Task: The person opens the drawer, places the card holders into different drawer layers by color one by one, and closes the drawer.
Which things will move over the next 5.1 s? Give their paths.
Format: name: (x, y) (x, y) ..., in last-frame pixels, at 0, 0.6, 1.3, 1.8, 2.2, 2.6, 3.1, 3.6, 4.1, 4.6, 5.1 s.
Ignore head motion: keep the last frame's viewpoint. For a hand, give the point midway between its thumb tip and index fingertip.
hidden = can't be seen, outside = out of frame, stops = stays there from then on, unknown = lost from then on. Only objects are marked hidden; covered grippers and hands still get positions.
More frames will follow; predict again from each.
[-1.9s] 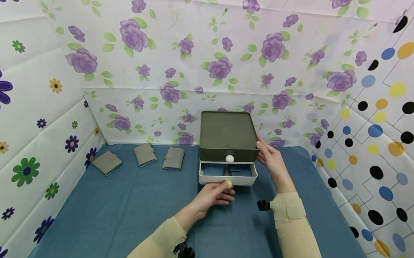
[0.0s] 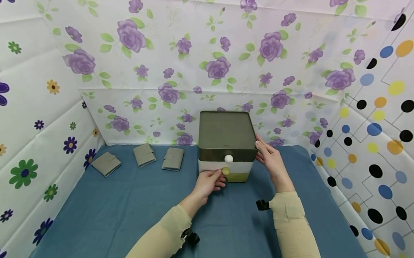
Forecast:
yellow-green drawer with dark knob: (230, 178) (230, 178) (225, 177) (225, 177) (224, 177) (225, 177) (224, 180) (225, 184) (226, 187) stops
left hand: (221, 172) (221, 175) (222, 179) (223, 179) (223, 179) (223, 180) (224, 184) (224, 192) (225, 198) (226, 203) (225, 206)

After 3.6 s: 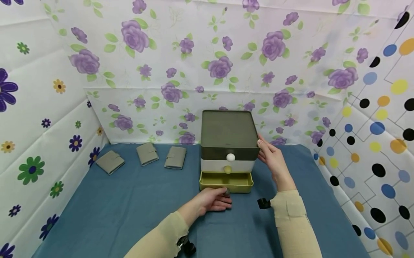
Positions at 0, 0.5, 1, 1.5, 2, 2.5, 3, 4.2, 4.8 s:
left hand: (226, 190) (227, 197) (228, 201) (227, 204) (223, 206) (213, 202) (203, 194) (174, 160) (176, 152)

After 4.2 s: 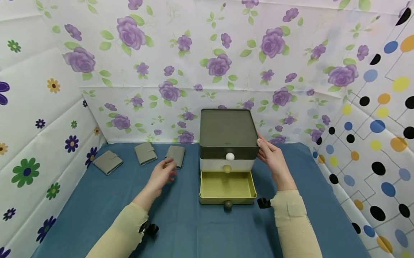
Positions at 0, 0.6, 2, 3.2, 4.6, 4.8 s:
gray card holder: (175, 156) (175, 155) (176, 159) (179, 165) (182, 177) (183, 178)
left hand: (173, 160) (175, 151) (174, 162) (176, 166) (178, 175) (179, 176)

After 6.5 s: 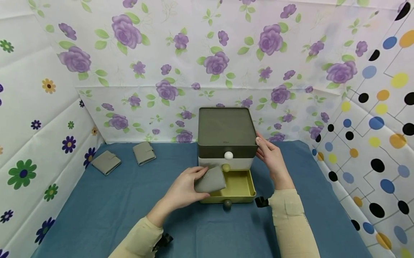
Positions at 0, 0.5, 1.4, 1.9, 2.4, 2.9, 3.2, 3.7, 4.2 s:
gray card holder: (210, 181) (214, 181) (219, 185) (234, 185) (240, 186) (240, 187) stops
left hand: (207, 179) (211, 180) (215, 184) (230, 184) (238, 182) (236, 183) (236, 183) (235, 183) (233, 182)

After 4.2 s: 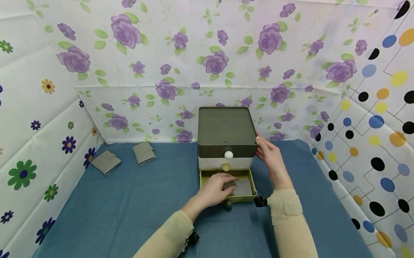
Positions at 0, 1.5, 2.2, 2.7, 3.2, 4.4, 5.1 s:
left hand: (233, 181) (221, 180) (206, 178) (179, 172) (166, 173) (138, 153) (143, 151)

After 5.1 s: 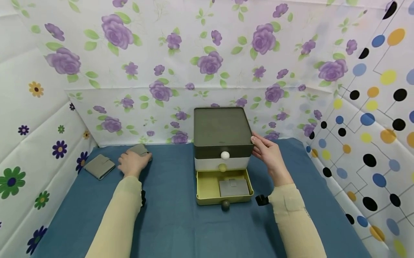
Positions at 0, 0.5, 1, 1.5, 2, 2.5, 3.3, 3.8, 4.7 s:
gray card holder: (138, 152) (141, 154) (144, 159) (144, 159) (145, 159) (145, 159) (146, 162) (156, 164) (175, 175)
left hand: (138, 153) (139, 160) (141, 163) (142, 164) (141, 164) (142, 164) (144, 166) (154, 166) (173, 175)

